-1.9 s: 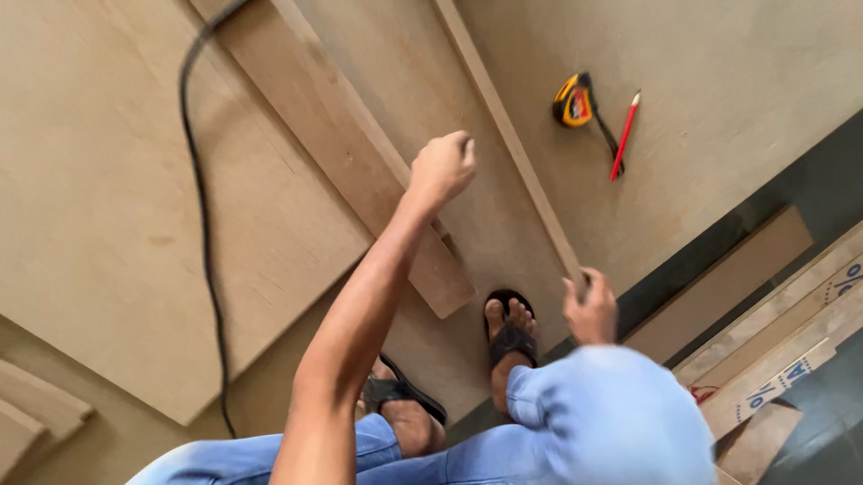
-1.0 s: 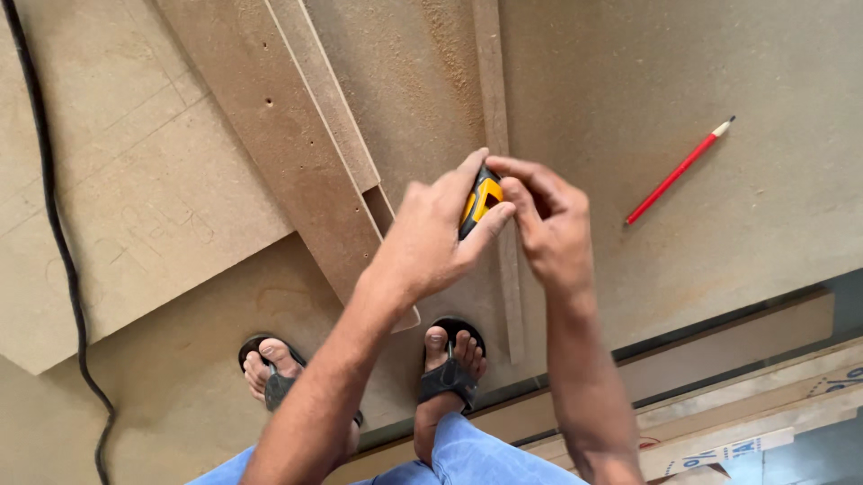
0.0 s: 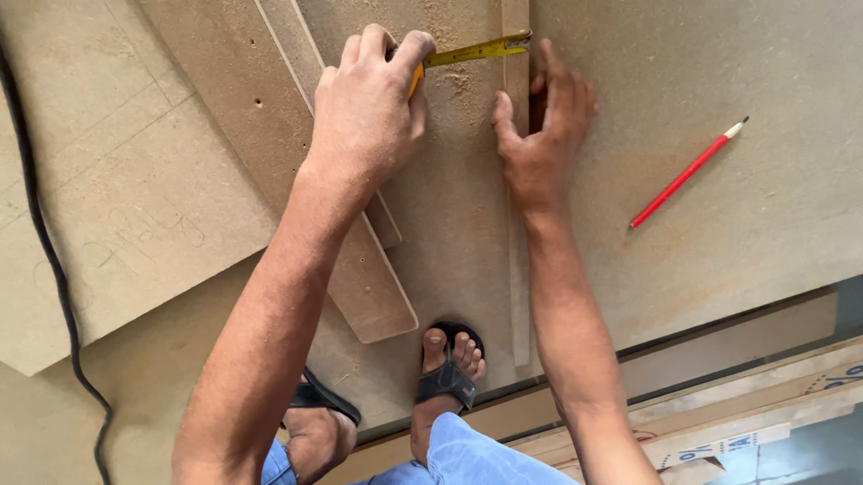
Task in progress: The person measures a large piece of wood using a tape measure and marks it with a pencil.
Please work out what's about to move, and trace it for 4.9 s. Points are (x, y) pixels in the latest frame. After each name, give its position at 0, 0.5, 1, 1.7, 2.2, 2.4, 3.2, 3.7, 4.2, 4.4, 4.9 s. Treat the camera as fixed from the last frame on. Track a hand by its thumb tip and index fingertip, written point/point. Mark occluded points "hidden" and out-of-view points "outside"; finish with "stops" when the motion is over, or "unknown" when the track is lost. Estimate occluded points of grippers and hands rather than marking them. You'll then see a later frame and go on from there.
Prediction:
yellow and black tape measure: (415, 78) (411, 79) (408, 84) (411, 85) (424, 77) (484, 99) (719, 70) stops
long thin wooden strip: (516, 101) (519, 99) (518, 95) (518, 94) (524, 93) (538, 121) (548, 129) (505, 142) (202, 181) (114, 163) outside
left hand: (412, 80)/(421, 42) (410, 84)/(424, 41) (415, 93)/(424, 45) (421, 95)/(429, 47) (439, 80)/(435, 28) (517, 114)/(499, 70) (287, 276)/(287, 225) (215, 308)/(213, 271) (220, 299)/(235, 271) (260, 302)/(276, 263) (165, 261)/(165, 244)
right hand: (501, 99)/(544, 46) (503, 97)/(535, 47) (502, 96)/(535, 45) (503, 95)/(532, 48) (497, 97)/(571, 40) (543, 179)/(606, 113) (533, 235)/(557, 225) (512, 276)/(513, 261) (345, 289)/(354, 261) (228, 207)/(238, 155) (151, 180)/(159, 150)

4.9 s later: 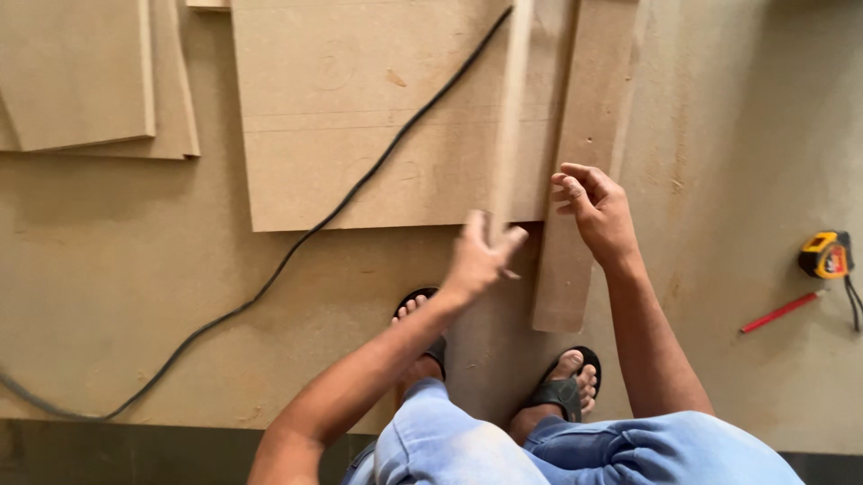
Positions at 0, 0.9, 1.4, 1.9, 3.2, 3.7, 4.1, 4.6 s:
long thin wooden strip: (511, 101) (623, 182) outside outside outside stops
long brown MDF plank: (588, 141) (588, 141) (588, 141) (588, 141) (613, 192) (669, 193) (764, 177) (823, 178)
black power cable: (317, 229) (317, 229) (403, 111) (487, 303) (570, 353) stops
large pencil-marked MDF board: (391, 94) (391, 94) (391, 94) (391, 94) (391, 94) (391, 94) (391, 94) (431, 122)
left hand: (518, 232)/(503, 224) (343, 189)/(342, 160) (444, 138)/(429, 103) (481, 315)/(507, 301) (555, 323)/(551, 300) (573, 284)/(585, 255) (324, 196)/(324, 181) (255, 195)/(264, 222)
right hand: (568, 179)/(561, 168) (736, 182)/(762, 168) (779, 338)/(791, 349) outside (607, 288)/(626, 280) (665, 256)/(646, 280) (761, 230)/(751, 258) (653, 217)/(659, 202)

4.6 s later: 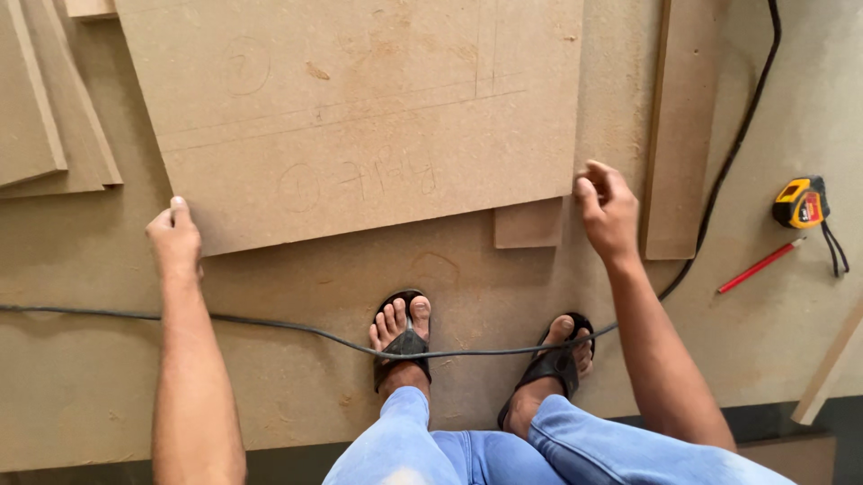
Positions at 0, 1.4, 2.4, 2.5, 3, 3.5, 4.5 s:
large pencil-marked MDF board: (364, 101) outside (460, 34) (450, 39) (435, 49) (444, 59) (426, 69)
left hand: (177, 197)/(192, 225) (423, 246)/(436, 275) (348, 173)/(336, 216) (340, 194)/(329, 235) (381, 236)/(398, 237) (407, 176)/(428, 186) (404, 161)/(422, 172)
right hand: (589, 178)/(595, 162) (609, 134)/(588, 132) (642, 224)/(621, 226) (641, 227)/(620, 229) (647, 146)/(638, 170) (672, 89)/(684, 97) (636, 128)/(672, 96)

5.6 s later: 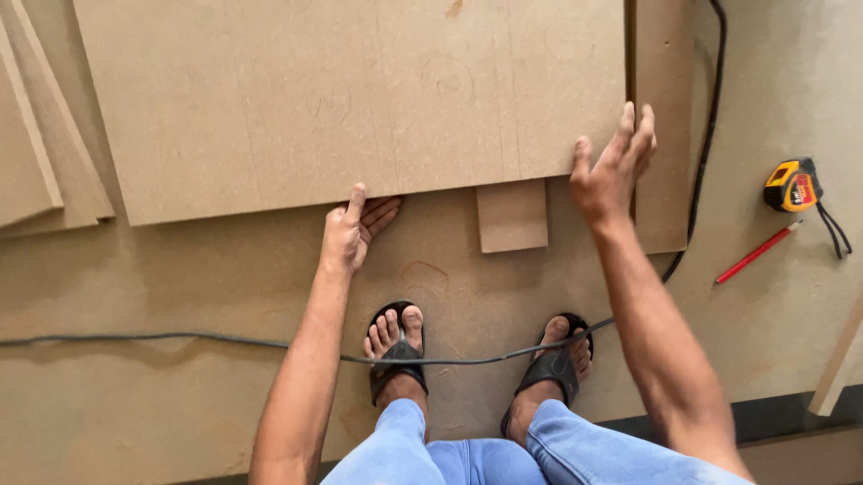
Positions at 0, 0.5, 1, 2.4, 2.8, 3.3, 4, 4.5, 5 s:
long brown MDF plank: (665, 108) (665, 108) (665, 108) (665, 108) (692, 116) (699, 104) (698, 108) (698, 107) (683, 77)
large pencil-marked MDF board: (364, 88) (366, 69) (372, 70) (384, 95) (377, 98) (383, 101) (380, 98) (379, 103) (400, 101)
flat reddish-brown MDF plank: (512, 216) (517, 217) (498, 234) (489, 224) stops
left hand: (359, 188)/(382, 194) (349, 186)/(362, 181) (366, 181)/(378, 184) (366, 184)/(377, 188) (362, 184)/(375, 190) (366, 185)/(375, 192) (368, 184)/(375, 191) (368, 184)/(377, 192) (362, 191)/(365, 206)
right hand: (586, 144)/(629, 110) (479, 238)/(558, 195) (465, 275)/(536, 232) (516, 239)/(554, 202) (648, 187)/(708, 166) (664, 173)/(717, 155) (664, 172)/(716, 152) (667, 173)/(720, 154) (672, 183)/(722, 158)

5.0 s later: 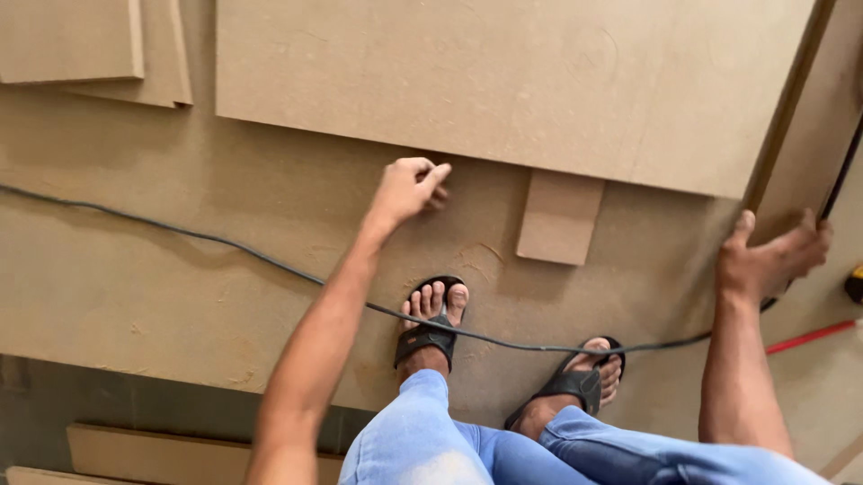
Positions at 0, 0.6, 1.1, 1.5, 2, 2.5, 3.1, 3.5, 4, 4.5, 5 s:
long brown MDF plank: (816, 121) (748, 235) stops
black power cable: (512, 346) (512, 346) (512, 346) (512, 346) (512, 346) (512, 346) (520, 339) (522, 305) (583, 326) stops
large pencil-marked MDF board: (506, 74) (526, 34) (510, 31) (546, 31) (527, 57) (527, 57) (527, 57) (527, 57) (527, 57) outside outside
short wood block with blue print: hidden outside (235, 10) (260, 205) (240, 166) (702, 234) (857, 430) (813, 398) stops
left hand: (440, 157)/(436, 173) (238, 6)/outside (225, 15)/(230, 25) (282, 265)/(264, 269) (298, 259)/(290, 261) (551, 343)/(557, 303) (504, 347)/(517, 339) (465, 312)/(478, 303) (330, 166)/(345, 177) (327, 125)/(345, 143) (437, 105)/(436, 115)
right hand: (747, 227)/(809, 214) (537, 162)/(514, 159) (573, 161)/(537, 159) (562, 164)/(535, 165) (493, 230)/(481, 227) (693, 271)/(687, 253) (816, 421)/(862, 444) (631, 339)/(645, 316) (700, 210)/(686, 207) (734, 162)/(711, 166) (676, 150)/(654, 162)

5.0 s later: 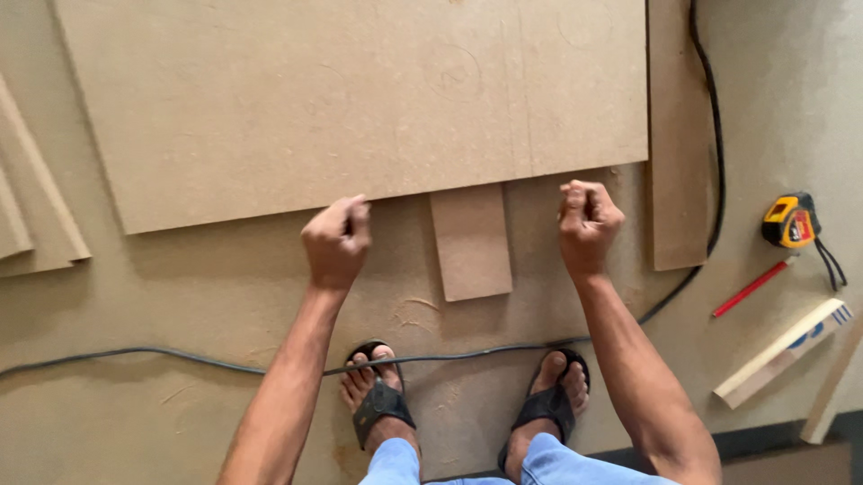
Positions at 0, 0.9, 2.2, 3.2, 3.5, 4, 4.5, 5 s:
long brown MDF plank: (680, 135) (680, 135) (680, 135) (725, 156) (740, 152) (726, 210) (753, 218) (747, 363)
left hand: (354, 194)/(358, 200) (397, 57)/(392, 19) (419, 52)/(417, 13) (660, 177)/(655, 171) (675, 276)/(681, 250) (691, 255)/(670, 251) (676, 367)/(661, 347) (644, 403)/(647, 377)
right hand: (581, 177)/(569, 188) (573, 57)/(592, 24) (607, 68)/(629, 30) (680, 274)/(724, 268) (653, 271)/(728, 252) (656, 346)/(627, 335) (624, 386)/(610, 385) (665, 440)/(640, 457)

